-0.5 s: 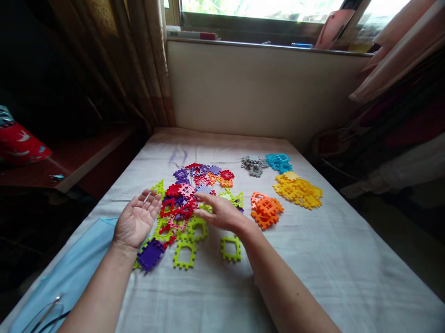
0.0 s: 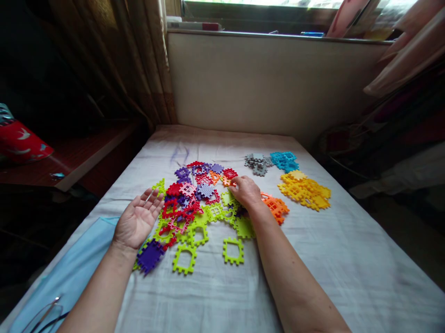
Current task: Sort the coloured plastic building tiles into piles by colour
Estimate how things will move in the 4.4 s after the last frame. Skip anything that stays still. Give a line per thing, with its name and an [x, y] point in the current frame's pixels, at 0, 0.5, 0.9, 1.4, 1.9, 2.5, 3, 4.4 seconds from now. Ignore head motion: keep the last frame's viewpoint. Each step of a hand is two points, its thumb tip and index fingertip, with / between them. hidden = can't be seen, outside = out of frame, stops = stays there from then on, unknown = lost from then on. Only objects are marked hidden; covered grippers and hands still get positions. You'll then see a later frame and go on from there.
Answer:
orange tile: [227, 181] [227, 183] [253, 182] hidden hidden hidden hidden hidden
orange tile: [213, 177] [213, 177] [213, 177] [213, 177] [214, 175] [256, 178] hidden hidden
pile of orange tiles: [275, 208] [275, 208] [275, 208] [275, 208] [275, 208] [275, 208] [267, 216] [345, 242]
right hand: [231, 187]/[230, 185] [227, 187]/[231, 184] [250, 185]/[255, 181] [258, 187]/[258, 182] [216, 179]/[216, 175] [260, 179]/[255, 178] [251, 198]/[250, 190] [291, 223]/[289, 222]

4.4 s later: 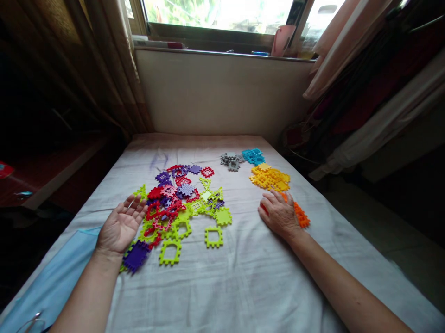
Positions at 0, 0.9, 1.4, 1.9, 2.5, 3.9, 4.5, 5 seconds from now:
pile of orange tiles: [292, 211] [305, 215] [302, 213] [290, 210] [297, 212] [301, 214] stops
left hand: [125, 205]/[130, 198] [125, 205]/[130, 198] [123, 206]/[129, 199] [123, 206]/[130, 199] [124, 205]/[130, 198] [158, 233]/[151, 222] [165, 217]/[164, 210] [176, 210]/[175, 201]
right hand: [259, 207]/[259, 206] [266, 205]/[266, 200] [245, 194]/[243, 191] [292, 194]/[289, 191] [282, 189]/[277, 183] [216, 211]/[213, 202] [230, 219]/[222, 215] [220, 225]/[219, 216]

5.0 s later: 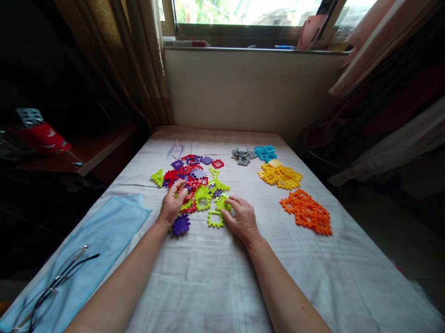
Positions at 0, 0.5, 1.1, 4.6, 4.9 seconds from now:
lime solid square tile: [224, 203] [233, 202] [242, 191] [242, 194] hidden
lime square frame tile: [216, 219] [216, 219] [216, 219] [218, 217] [241, 196]
left hand: [186, 190]/[185, 183] [154, 182]/[161, 178] [147, 184]/[155, 177] [108, 168]/[105, 162] [167, 194]/[169, 188]
right hand: [223, 210]/[224, 202] [237, 201]/[234, 197] [242, 191]/[240, 190] [218, 222]/[220, 210] [235, 204]/[242, 198]

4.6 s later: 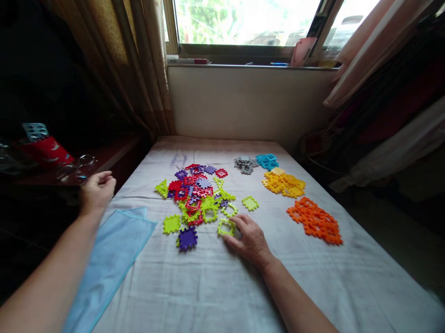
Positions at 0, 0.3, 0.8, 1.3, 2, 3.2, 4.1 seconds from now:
lime square frame tile: [227, 228] [249, 206] [252, 201] [259, 195] [258, 196] hidden hidden
lime round-hole tile: [229, 210] [229, 210] [229, 210] [229, 210] [242, 207] [258, 197] hidden
lime arch-hole tile: [210, 214] [210, 214] [210, 214] [210, 214] [210, 214] [211, 214] [259, 198]
left hand: [114, 180]/[111, 174] [174, 206]/[176, 199] [176, 208]/[178, 202] [178, 209]/[180, 204] [179, 210]/[182, 206] stops
right hand: [227, 234]/[228, 221] [244, 214]/[250, 208] [255, 201]/[261, 197] [245, 206]/[245, 196] [244, 210]/[246, 204] [212, 221]/[208, 208] [254, 198]/[256, 193]

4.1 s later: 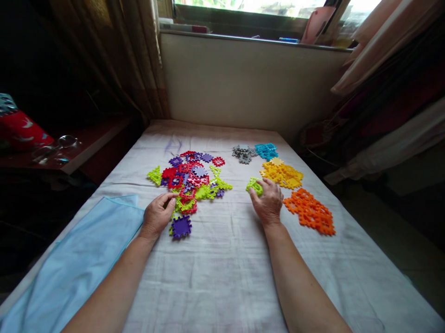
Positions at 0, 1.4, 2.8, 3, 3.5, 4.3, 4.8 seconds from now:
lime cut-out tile: [216, 189] [256, 186] hidden hidden hidden hidden hidden
lime triangle tile: [226, 186] [226, 186] [246, 188] [244, 189] hidden hidden hidden
lime solid square tile: hidden [216, 184] [216, 184] [216, 184] [216, 183] [257, 184] [258, 185]
right hand: [250, 188]/[253, 183] [261, 185]/[261, 186] [250, 185]/[249, 183] [240, 186]/[237, 184] [223, 183]/[223, 185] [268, 182]/[266, 183] [216, 188]/[216, 185]

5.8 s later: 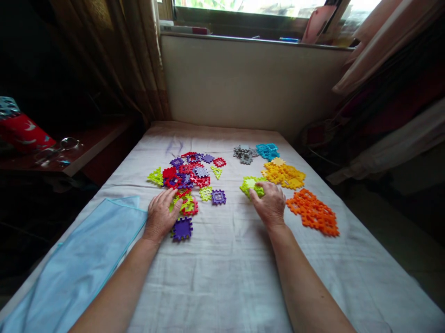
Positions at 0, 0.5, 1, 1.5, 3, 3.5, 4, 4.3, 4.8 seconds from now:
lime solid square tile: [250, 185] [263, 196] [264, 200] [264, 200] hidden hidden hidden hidden hidden
lime frame tile: [186, 203] [198, 199] [205, 198] [206, 197] [226, 190] [258, 191] hidden hidden hidden
lime patterned square tile: hidden hidden hidden hidden [186, 207] [186, 207] [203, 211] [203, 215] [244, 188]
red square frame tile: [191, 208] [191, 208] [191, 208] [205, 218] [221, 219] stops
purple solid square tile: [182, 228] [182, 228] [182, 228] [182, 228] [182, 228] [182, 228] [182, 228] [191, 242] [190, 234]
left hand: [180, 200]/[178, 191] [176, 202]/[177, 193] [187, 216]/[192, 206] [192, 217]/[193, 208] [177, 208]/[180, 202] [176, 209]/[179, 203] [193, 224]/[197, 213] [191, 251]/[195, 223] [194, 242]/[198, 226]
right hand: [251, 189]/[254, 186] [260, 200]/[266, 194] [206, 207]/[208, 197] [205, 207]/[208, 196] [225, 200]/[227, 189] [257, 191]/[263, 186] [209, 218]/[205, 208] [205, 223]/[202, 211] [240, 194]/[245, 185]

